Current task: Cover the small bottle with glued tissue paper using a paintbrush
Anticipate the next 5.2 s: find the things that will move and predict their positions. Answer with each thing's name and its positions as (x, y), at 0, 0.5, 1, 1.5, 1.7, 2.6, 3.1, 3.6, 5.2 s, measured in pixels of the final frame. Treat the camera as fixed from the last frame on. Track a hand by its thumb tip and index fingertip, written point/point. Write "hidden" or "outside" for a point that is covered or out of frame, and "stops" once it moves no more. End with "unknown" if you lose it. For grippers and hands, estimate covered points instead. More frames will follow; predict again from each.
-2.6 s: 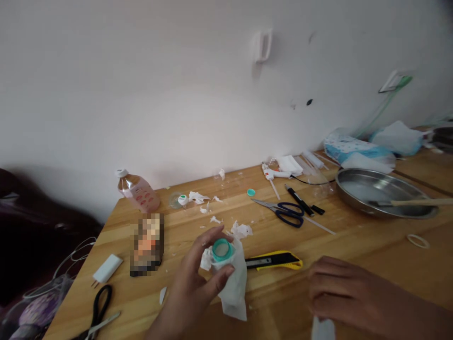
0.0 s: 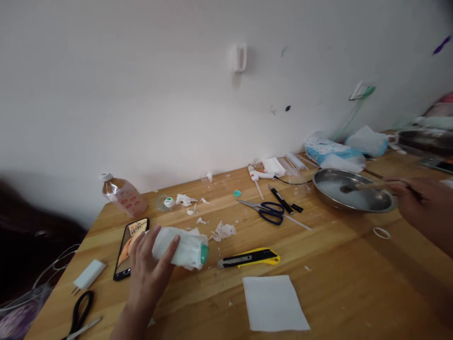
small tissue-covered bottle with teal neck: (180, 248) (176, 241) (176, 239) (175, 243) (174, 245) (177, 245) (177, 247) (176, 240) (184, 243)
wooden-handled paintbrush: (375, 186) (339, 188) (275, 193) (223, 212) (222, 211) (229, 205) (223, 210) (220, 217) hidden
left hand: (170, 248)/(176, 238) (171, 248)/(168, 229) (175, 246)/(164, 223) (179, 250)/(166, 227) (178, 252)/(167, 228) (180, 252)/(168, 229) (182, 255)/(171, 231) (175, 247)/(161, 227) (169, 250)/(172, 229)

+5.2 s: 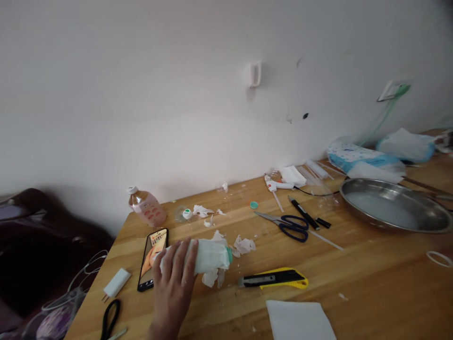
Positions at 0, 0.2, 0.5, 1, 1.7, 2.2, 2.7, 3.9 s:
white tissue sheet: (299, 321) (299, 321) (299, 321) (299, 321) outside outside hidden outside
left hand: (190, 263)/(195, 243) (197, 262)/(190, 240) (197, 261)/(189, 240) (201, 264)/(194, 243) (203, 265)/(196, 243) (205, 266)/(196, 244) (205, 265)/(195, 243) (209, 268)/(199, 244)

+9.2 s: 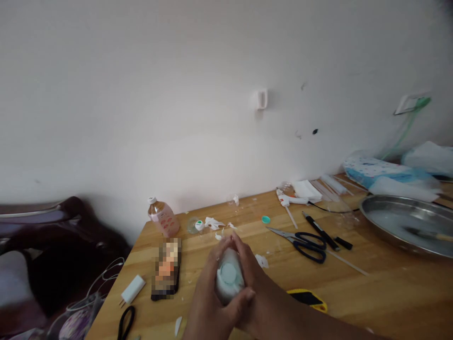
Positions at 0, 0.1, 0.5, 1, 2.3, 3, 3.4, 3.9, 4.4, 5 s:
small tissue-covered bottle with teal neck: (230, 278) (233, 280) (231, 282) (227, 282) (214, 275) (222, 267) (227, 266) (229, 275) (231, 272) (232, 271)
white tissue sheet: (230, 282) (233, 284) (249, 297) (226, 285) (228, 286) (229, 267) (232, 266) (235, 286) (234, 281) (234, 276)
left hand: (251, 287)/(232, 241) (258, 292)/(243, 257) (248, 281)/(244, 274) (249, 291)/(241, 290) (220, 258)/(221, 265) (203, 288)/(205, 226) (216, 265)/(220, 252) (224, 271)/(223, 255) (224, 269)/(225, 258) (225, 273)/(233, 263)
right hand: (220, 285)/(231, 234) (223, 277)/(234, 231) (246, 317)/(243, 251) (234, 288)/(223, 268) unknown

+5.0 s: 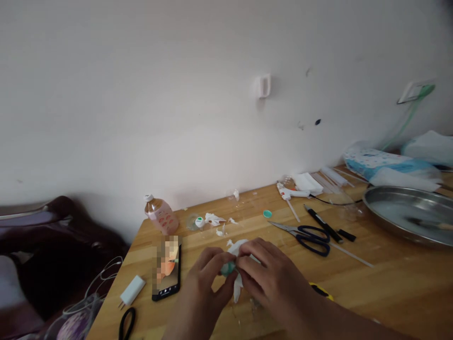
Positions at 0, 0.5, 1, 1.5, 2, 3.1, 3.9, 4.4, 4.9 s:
white tissue sheet: (240, 276) (237, 258) (244, 263) (245, 280) (246, 280) (251, 278) (252, 280) (247, 271) (251, 276)
left hand: (230, 273)/(238, 263) (228, 272)/(240, 266) (230, 271)/(240, 272) (229, 266)/(225, 246) (230, 266)/(237, 252) (229, 272)/(233, 244) (230, 270)/(232, 241) (228, 260)/(224, 240) (235, 267)/(230, 247)
right hand: (245, 265)/(238, 271) (244, 266)/(237, 269) (247, 268)/(241, 269) (247, 265)/(233, 255) (248, 261)/(240, 262) (253, 264)/(246, 261) (252, 261)/(248, 262) (247, 264)/(244, 258) (248, 260)/(244, 258)

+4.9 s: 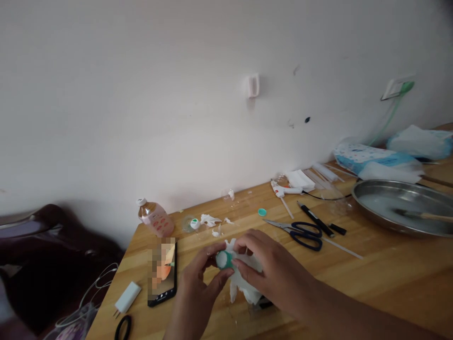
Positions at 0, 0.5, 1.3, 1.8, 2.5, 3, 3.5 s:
small tissue-covered bottle with teal neck: (238, 266) (240, 268) (229, 263) (230, 263) (230, 266) (220, 266) (223, 275)
white tissue sheet: (245, 277) (247, 277) (234, 267) (234, 267) (235, 270) (230, 269) (231, 285)
left hand: (229, 269)/(224, 249) (231, 274)/(227, 249) (219, 260)/(214, 249) (219, 259)/(218, 245) (223, 259)/(220, 252) (204, 257)/(203, 248) (207, 266)/(207, 246)
right hand: (242, 260)/(238, 259) (242, 260)/(241, 261) (244, 270)/(232, 257) (239, 261)/(236, 261) (237, 260)/(237, 257) unknown

